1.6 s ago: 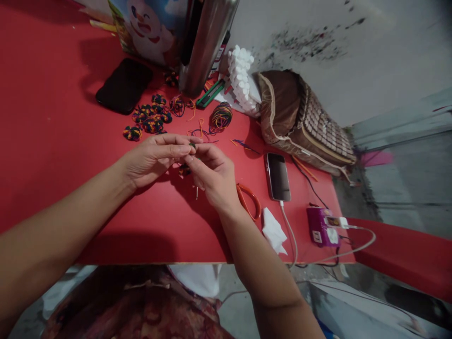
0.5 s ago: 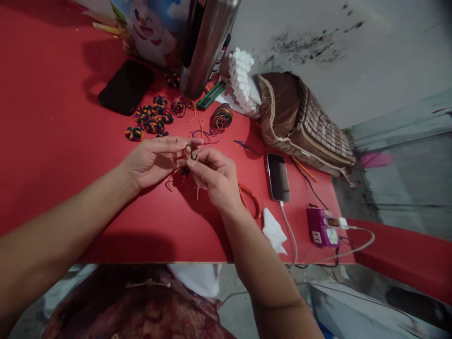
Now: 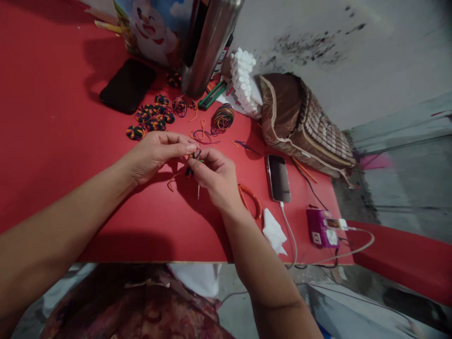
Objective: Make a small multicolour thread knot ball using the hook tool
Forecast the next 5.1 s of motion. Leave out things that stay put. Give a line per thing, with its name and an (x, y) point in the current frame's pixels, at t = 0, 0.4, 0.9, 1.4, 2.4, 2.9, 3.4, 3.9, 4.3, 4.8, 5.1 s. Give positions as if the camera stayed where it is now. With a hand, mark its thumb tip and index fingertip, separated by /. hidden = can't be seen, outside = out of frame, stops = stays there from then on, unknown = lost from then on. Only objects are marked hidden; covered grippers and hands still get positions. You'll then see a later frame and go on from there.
multicolour thread knot ball: (189, 170) (191, 171) (195, 173) (199, 178) (192, 164) (193, 164) (186, 164) (184, 168) (191, 169) (186, 162) (183, 158)
yellow and orange scissors: (250, 202) (250, 202) (250, 202) (250, 202) (250, 202) (250, 202) (250, 202) (250, 202) (250, 202) (250, 202) (229, 189)
left hand: (203, 148)/(193, 156) (198, 152)/(188, 156) (196, 133)/(189, 154) (203, 151)/(192, 160) (194, 144)/(188, 147) (194, 152)/(192, 150) (193, 159)/(197, 142) (191, 164)/(204, 140) (207, 161)/(195, 159) (199, 153)/(189, 152) (198, 150)/(186, 148)
right hand: (184, 157)/(194, 164) (188, 157)/(195, 164) (189, 156)/(195, 162) (187, 159)/(194, 164) (197, 146)/(198, 144) (199, 145)/(203, 149) (193, 149)/(195, 153) (194, 152)/(200, 159) (203, 143)/(207, 152) (236, 200)/(233, 187) (238, 206)/(237, 185)

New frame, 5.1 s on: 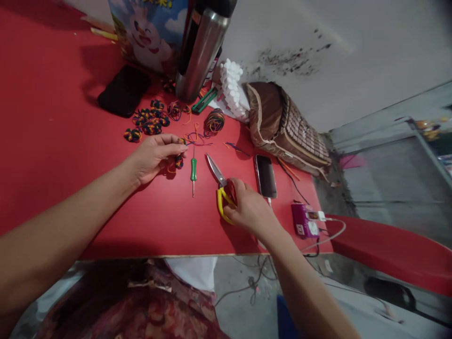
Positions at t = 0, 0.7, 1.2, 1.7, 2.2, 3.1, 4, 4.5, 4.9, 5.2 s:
multicolour thread knot ball: (179, 158) (188, 145) (191, 150) (190, 149) (189, 159) (178, 163) (183, 168) (180, 168) (197, 155) (184, 167)
yellow and orange scissors: (222, 186) (222, 187) (216, 184) (213, 187) (212, 187) (223, 184) (218, 208) stops
left hand: (193, 150)/(182, 149) (196, 151)/(190, 150) (199, 157)/(192, 156) (197, 156)/(190, 157) (197, 156)/(189, 154) (194, 158)/(186, 156) (200, 161)/(193, 163) (200, 161)/(190, 161) (199, 159)/(191, 157) (199, 158)/(195, 167)
right hand: (231, 203)/(229, 184) (223, 210)/(210, 191) (214, 203)/(205, 189) (206, 204)/(205, 189) (204, 203)/(205, 189) (216, 182)/(225, 189) (192, 157)/(198, 161) (191, 157)/(198, 159) (197, 152)/(204, 159) (193, 153)/(197, 160)

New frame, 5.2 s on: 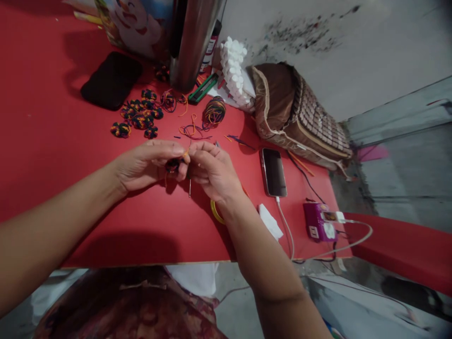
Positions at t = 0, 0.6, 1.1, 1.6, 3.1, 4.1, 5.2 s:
multicolour thread knot ball: (173, 165) (174, 156) (181, 167) (177, 164) (184, 150) (190, 152) (184, 152)
left hand: (189, 153)/(187, 163) (185, 140)/(187, 138) (173, 126)/(168, 130) (180, 134)/(178, 138) (170, 127)/(167, 128) (192, 149)/(187, 142) (180, 147)/(188, 149)
right hand: (183, 147)/(190, 155) (176, 151)/(179, 141) (176, 156)/(180, 159) (176, 152)/(178, 147) (180, 154)/(183, 145) (184, 153)/(186, 152) (186, 147)/(191, 151)

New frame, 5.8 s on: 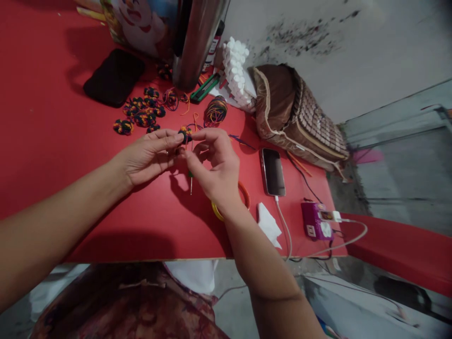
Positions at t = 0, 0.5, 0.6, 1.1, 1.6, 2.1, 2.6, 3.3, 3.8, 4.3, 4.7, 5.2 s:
multicolour thread knot ball: (185, 136) (194, 143) (194, 146) (183, 138) (176, 133) (176, 128) (185, 135) (190, 158) (195, 158) (203, 154) (204, 157) (201, 157)
green-handled hook tool: (191, 174) (191, 174) (191, 174) (191, 174) (187, 192) (191, 222) (174, 169) (191, 198) (215, 187) (226, 182) (230, 179) (226, 182)
left hand: (183, 138)/(177, 138) (193, 149)/(187, 141) (192, 148)/(186, 144) (181, 136)/(175, 134) (174, 129)/(167, 129) (176, 127)/(165, 123) (177, 142)/(172, 133) (191, 162)/(188, 160) (190, 149)/(189, 126) (185, 144)/(183, 145) (193, 149)/(191, 149) (188, 145)/(189, 148)
right hand: (186, 150)/(193, 139) (193, 146)/(197, 132) (190, 145)/(195, 131) (199, 170)/(188, 165) (189, 176)/(186, 176) (193, 188)/(182, 169) (187, 177)/(177, 158) (195, 177)/(190, 157) (208, 171)/(201, 157) (214, 166)/(207, 155) (221, 164)/(211, 156) (215, 164)/(207, 159)

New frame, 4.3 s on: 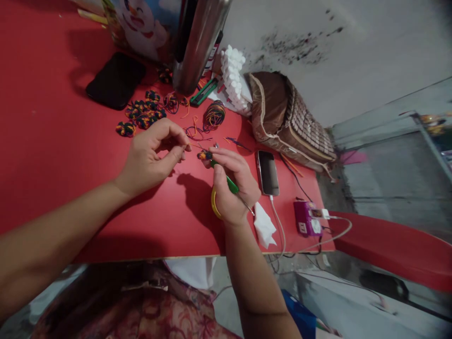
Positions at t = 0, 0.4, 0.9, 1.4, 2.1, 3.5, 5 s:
multicolour thread knot ball: (206, 156) (206, 159) (203, 159) (207, 156) (207, 156) (189, 143) (188, 151)
green-handled hook tool: (230, 183) (234, 180) (230, 182) (234, 178) (233, 183) (226, 179) (219, 165)
left hand: (188, 147)/(186, 148) (195, 152)/(193, 152) (191, 148)/(191, 151) (197, 157)/(190, 154) (199, 161)/(202, 160) (196, 135)/(180, 143) (193, 157)/(191, 147)
right hand: (215, 167)/(209, 158) (222, 166)/(213, 159) (216, 166)/(209, 161) (223, 164)/(215, 156) (219, 167)/(214, 158) (214, 173)/(211, 161) (227, 155)/(210, 155)

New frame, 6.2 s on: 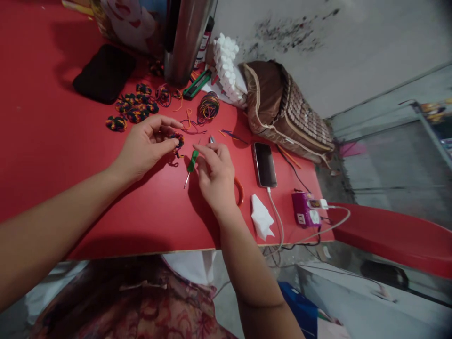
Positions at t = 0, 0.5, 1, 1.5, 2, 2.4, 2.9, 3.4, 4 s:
multicolour thread knot ball: (177, 142) (183, 146) (177, 142) (173, 145) (178, 147) (178, 141) (178, 143) (183, 142) (187, 144)
green-handled hook tool: (193, 161) (186, 174) stops
left hand: (181, 144)/(184, 131) (187, 151)/(191, 143) (179, 144)/(184, 134) (183, 150)/(186, 138) (182, 141)/(184, 137) (180, 137)/(179, 135) (178, 139)/(187, 138) (183, 141)/(189, 137) (183, 144)/(182, 138)
right hand: (200, 159)/(189, 148) (185, 148)/(186, 150) (184, 145)/(190, 146) (175, 140)/(181, 150) (183, 153)/(185, 157) (192, 142)/(191, 145) (192, 136)/(193, 141) (182, 144)/(188, 138) (189, 143)/(194, 147)

